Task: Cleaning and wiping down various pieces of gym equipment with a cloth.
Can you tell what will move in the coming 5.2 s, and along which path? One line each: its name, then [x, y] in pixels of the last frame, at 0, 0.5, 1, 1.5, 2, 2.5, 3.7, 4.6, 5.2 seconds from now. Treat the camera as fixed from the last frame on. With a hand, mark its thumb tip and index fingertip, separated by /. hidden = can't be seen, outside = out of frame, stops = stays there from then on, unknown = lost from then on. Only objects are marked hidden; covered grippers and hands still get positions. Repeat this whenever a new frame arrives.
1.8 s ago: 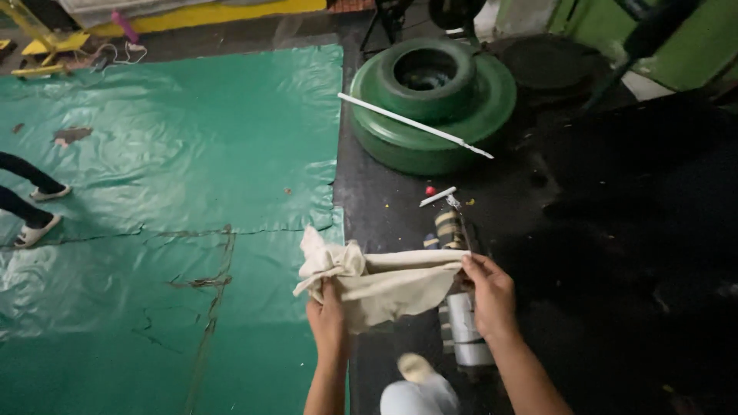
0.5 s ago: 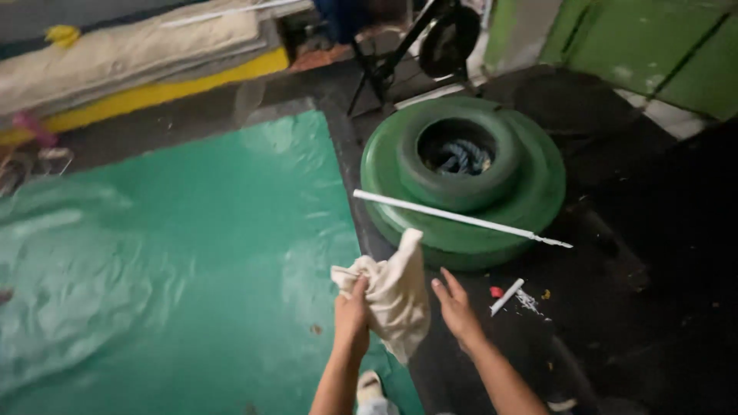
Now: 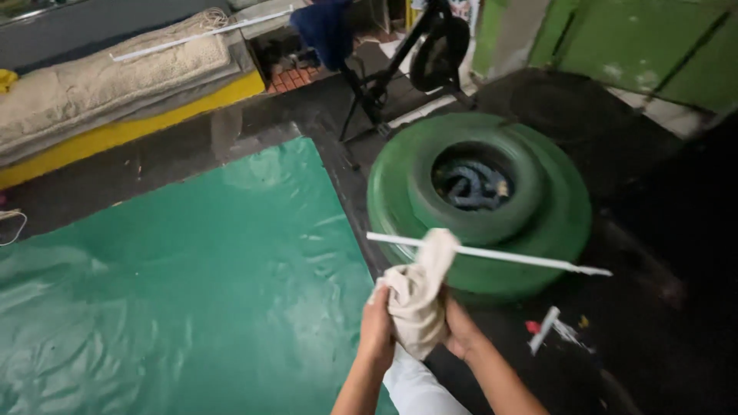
off-white cleaning cloth: [417, 295] [331, 199] [291, 151] [248, 102] [261, 63] [286, 37] [353, 18] outside outside
left hand: [382, 286]/[400, 284] [291, 189]/[313, 194] [266, 136]/[274, 136] [236, 95]/[235, 100] [252, 56]/[249, 55] [276, 30]/[277, 25] outside outside outside
right hand: [441, 285]/[424, 282] [358, 184]/[346, 191] [304, 142]/[301, 146] [282, 106]/[285, 112] [279, 66]/[278, 71] [302, 40]/[294, 40] [362, 28]/[363, 28] outside outside

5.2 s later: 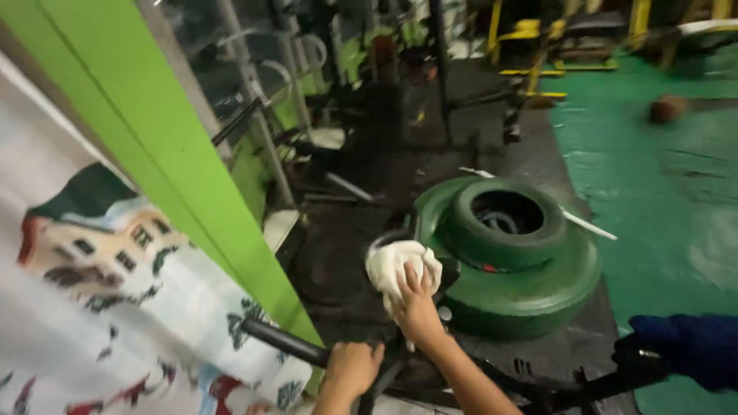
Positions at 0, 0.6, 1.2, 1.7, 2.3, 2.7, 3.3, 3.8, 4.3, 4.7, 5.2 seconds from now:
off-white cleaning cloth: [401, 272] [375, 298] [374, 278] [395, 281] [385, 304] [392, 281] [417, 331] [396, 275] [401, 249] [402, 262] [418, 241]
left hand: [381, 343]/[371, 347] [376, 324]/[379, 311] [375, 286]/[366, 270] [373, 276]/[375, 275] [356, 275]/[370, 274] [363, 274]/[363, 271] [384, 283]/[380, 267] [371, 279]/[363, 261] [402, 245]/[377, 221] [406, 269]/[400, 242] [435, 242]/[426, 220]
right hand: [399, 297]/[408, 267] [358, 331]/[367, 307] [367, 301]/[370, 276] [378, 293]/[383, 268] [382, 322]/[379, 289] [368, 279]/[382, 262] [416, 332]/[424, 315] [384, 303]/[380, 282] [416, 232]/[409, 226] [443, 259]/[436, 254] [468, 251]/[450, 257]

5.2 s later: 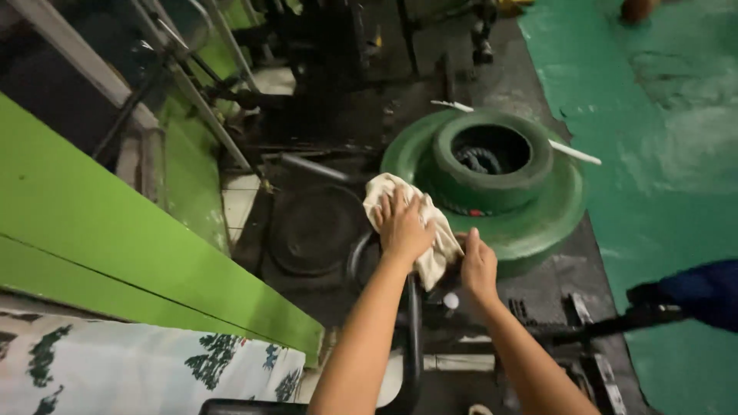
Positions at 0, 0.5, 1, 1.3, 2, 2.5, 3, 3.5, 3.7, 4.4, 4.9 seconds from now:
off-white cleaning cloth: [413, 225] [416, 266] [402, 224] [405, 213] [412, 216] [413, 207] [429, 252] [407, 269] [350, 274] [373, 231] [367, 243]
left hand: [433, 225]/[418, 199] [420, 292]/[424, 257] [417, 213]/[401, 196] [422, 219]/[412, 195] [434, 213]/[412, 186] [427, 212]/[425, 194] [446, 285]/[456, 263] [383, 282]/[403, 268] [339, 275]/[348, 250] [378, 232]/[369, 214] [368, 245]/[360, 229]
right hand: [473, 233]/[450, 238] [473, 229]/[451, 238] [461, 235]/[452, 242] [462, 233]/[455, 239] [466, 231]/[460, 236] [466, 230]/[461, 235] [473, 230]/[468, 235] [477, 229]/[468, 233] [477, 226]/[469, 230] [394, 284]/[414, 257] [391, 283]/[411, 257]

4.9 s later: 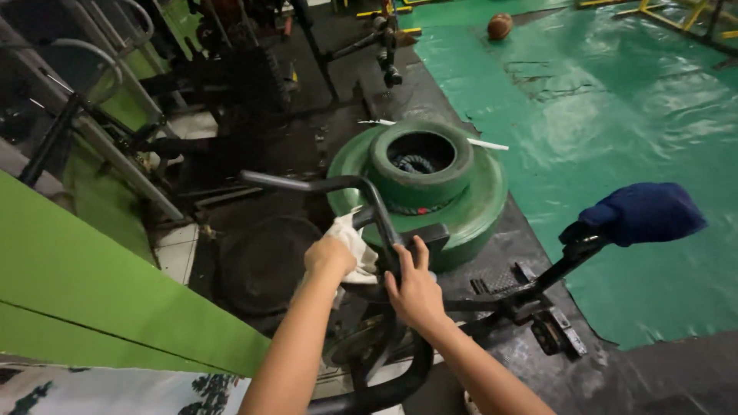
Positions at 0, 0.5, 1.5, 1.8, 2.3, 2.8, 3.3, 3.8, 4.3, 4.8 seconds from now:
off-white cleaning cloth: [346, 251] [343, 242] [336, 241] [350, 245] [340, 245] [348, 307] [381, 239] [379, 244] [418, 271] [438, 289]
left hand: [348, 253]/[335, 241] [345, 238]/[330, 228] [354, 243]/[335, 217] [365, 263]/[337, 237] [329, 232]/[335, 237] [408, 277]/[366, 280] [456, 272]/[412, 237] [439, 250]/[402, 218] [422, 299]/[419, 298] [397, 305]/[372, 269]
right hand: [387, 275]/[398, 246] [387, 273]/[396, 243] [390, 270]/[399, 238] [392, 269]/[402, 238] [385, 265]/[392, 237] [389, 277]/[391, 253] [437, 269]/[419, 261] [411, 279]/[416, 255] [447, 269]/[448, 254] [475, 260]/[478, 234]

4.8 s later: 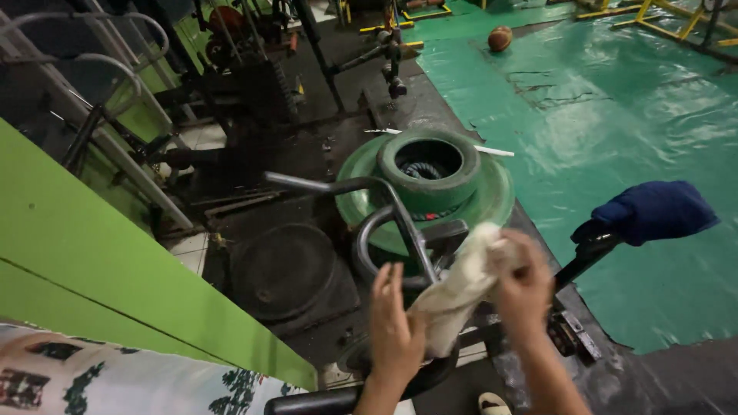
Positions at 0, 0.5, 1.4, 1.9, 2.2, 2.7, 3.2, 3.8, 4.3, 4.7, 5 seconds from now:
off-white cleaning cloth: [461, 288] [413, 303] [427, 314] [422, 336] [433, 291] [416, 293] outside [433, 379] [549, 412] [660, 401] [686, 401]
left hand: [423, 303]/[398, 269] [420, 346]/[402, 289] [407, 342]/[382, 286] [408, 341]/[384, 285] [402, 310]/[380, 280] [418, 307]/[387, 278] [408, 337]/[396, 316] [401, 355]/[404, 339] [491, 351]/[481, 330] [656, 388]/[610, 352] [646, 367]/[642, 365]
right hand: [496, 260]/[499, 236] [410, 291]/[425, 258] [423, 309]/[417, 261] [426, 334]/[431, 283] [423, 327]/[440, 252] [412, 314]/[423, 270] outside/[468, 367] [435, 384]/[443, 331] outside/[549, 368] [675, 393]/[663, 365] outside/[724, 361]

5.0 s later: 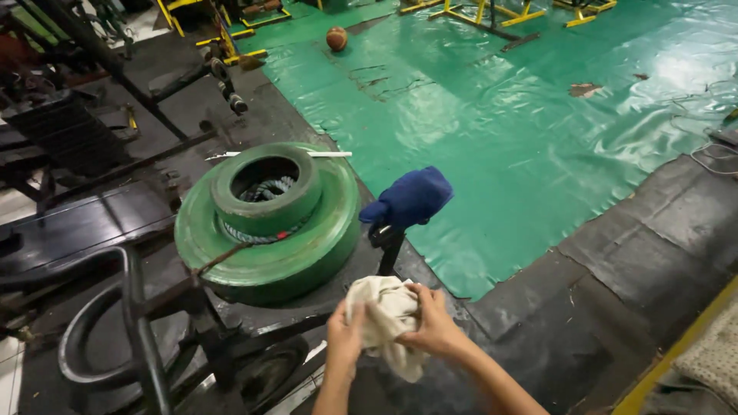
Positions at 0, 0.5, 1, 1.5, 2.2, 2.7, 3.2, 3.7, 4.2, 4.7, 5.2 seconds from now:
off-white cleaning cloth: [386, 319] [395, 283] [413, 309] [431, 298] [430, 257] [420, 164] [451, 171] [447, 136] [408, 93] [373, 66] [348, 46]
left hand: [359, 302]/[365, 300] [355, 273]/[352, 276] [431, 284]/[423, 266] [429, 268]/[423, 247] [400, 227]/[420, 237] [422, 165]/[412, 165] [437, 171]/[437, 171] [422, 143]/[427, 144] [400, 97]/[399, 103] [377, 63]/[368, 67] [349, 45]/[343, 46]
right hand: [399, 332]/[410, 279] [436, 295]/[435, 281] [423, 285]/[420, 286] [445, 288]/[423, 289] [456, 220]/[431, 225] [461, 177]/[448, 186] [462, 155]/[451, 157] [464, 112]/[453, 114] [417, 80]/[410, 84] [376, 59]/[369, 70] [346, 36]/[339, 43]

